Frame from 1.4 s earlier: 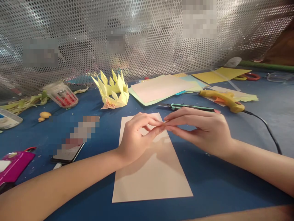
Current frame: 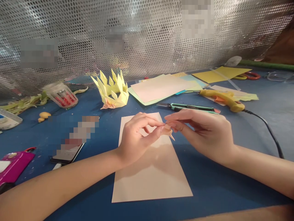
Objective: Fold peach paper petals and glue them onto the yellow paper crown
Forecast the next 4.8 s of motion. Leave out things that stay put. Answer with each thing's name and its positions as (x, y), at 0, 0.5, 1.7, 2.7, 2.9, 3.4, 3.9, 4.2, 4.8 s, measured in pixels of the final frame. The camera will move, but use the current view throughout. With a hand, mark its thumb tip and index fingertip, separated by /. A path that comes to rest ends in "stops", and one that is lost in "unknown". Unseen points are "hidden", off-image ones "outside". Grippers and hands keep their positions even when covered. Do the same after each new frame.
folded peach paper piece: (168, 130) (169, 133) (163, 126) (163, 129) (163, 126) (163, 125) (162, 125) stops
left hand: (164, 127)/(166, 128) (165, 128)/(164, 134) (162, 129)/(162, 130) (161, 127)/(163, 131) (162, 128)/(164, 129) (162, 128)/(164, 129) (160, 128)/(163, 129) stops
right hand: (172, 121)/(166, 122) (169, 127)/(161, 127) (170, 123)/(166, 128) (169, 126)/(164, 128) (169, 124)/(164, 127) (167, 124)/(163, 126) (168, 123)/(164, 127) (171, 122)/(166, 127) (165, 124)/(165, 127)

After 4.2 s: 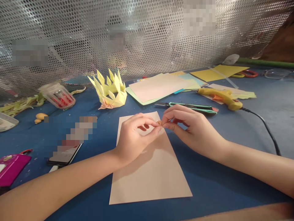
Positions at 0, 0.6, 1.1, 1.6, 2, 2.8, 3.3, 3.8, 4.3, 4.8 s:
folded peach paper piece: (159, 123) (158, 124) (161, 124) (165, 135) (160, 141) (154, 125) (163, 128) (157, 126) (157, 130) (155, 132)
left hand: (159, 128)/(161, 129) (156, 126)/(158, 130) (160, 126)/(161, 128) (164, 136)/(162, 133) (166, 143)/(164, 138) (159, 130)/(160, 125) (162, 129)/(166, 124) (161, 131)/(164, 121) (159, 124)/(159, 130) (161, 128)/(156, 132)
right hand: (168, 121)/(163, 127) (162, 123)/(162, 127) (165, 121)/(164, 125) (170, 122)/(165, 127) (167, 135)/(167, 137) (169, 121)/(167, 126) (170, 120)/(167, 114) (167, 122)/(182, 119) (166, 125)/(183, 125) (169, 126)/(172, 132)

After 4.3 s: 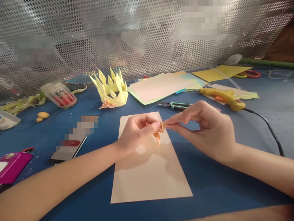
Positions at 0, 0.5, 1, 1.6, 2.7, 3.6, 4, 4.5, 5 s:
folded peach paper piece: (159, 130) (157, 131) (157, 131) (158, 132) (159, 127) (158, 127) (155, 129) (158, 124) (157, 115)
left hand: (161, 124)/(162, 130) (163, 128)/(158, 132) (165, 127)/(159, 130) (165, 127)/(160, 129) (165, 129)/(158, 128) (159, 127)/(166, 129) (160, 128)/(170, 128) (159, 129)/(164, 122) (158, 117)/(147, 110)
right hand: (168, 125)/(186, 125) (171, 126)/(174, 132) (169, 128)/(181, 133) (170, 129)/(185, 135) (172, 128)/(182, 138) (173, 128)/(178, 138) (173, 127)/(176, 136) (170, 121)/(169, 123) (169, 112)/(165, 113)

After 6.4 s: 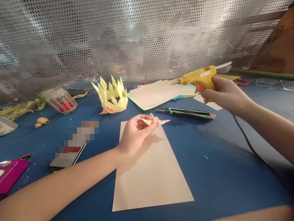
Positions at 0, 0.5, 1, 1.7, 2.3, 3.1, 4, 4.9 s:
yellow hot glue gun: (200, 77) (194, 97) (189, 101) (188, 103) (189, 103) (190, 102) (191, 100) (198, 95)
left hand: (158, 123)/(151, 122) (163, 127)/(155, 124) stops
right hand: (198, 93)/(201, 90) (184, 107)/(196, 101) (181, 108)/(190, 105) (181, 108)/(196, 108) (183, 107)/(197, 109) (184, 107)/(199, 109) (188, 107)/(205, 107) (188, 103)/(205, 106)

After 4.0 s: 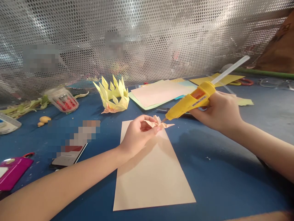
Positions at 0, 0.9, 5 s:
yellow hot glue gun: (193, 100) (201, 95) (193, 99)

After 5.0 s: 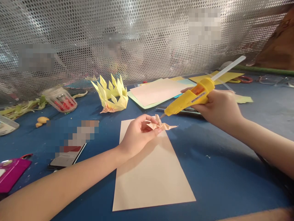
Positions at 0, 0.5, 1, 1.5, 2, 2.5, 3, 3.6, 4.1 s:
yellow hot glue gun: (192, 97) (194, 97) (197, 99) (202, 102) (200, 101) (198, 102) (198, 101) (201, 100) (200, 100)
right hand: (191, 104)/(208, 106) (193, 103)/(200, 106) (190, 100)/(192, 104) (192, 98)/(189, 100) (183, 106)/(191, 101) (183, 106)/(185, 98) (183, 104)/(186, 102) (187, 100)/(188, 98) (187, 102)/(190, 98)

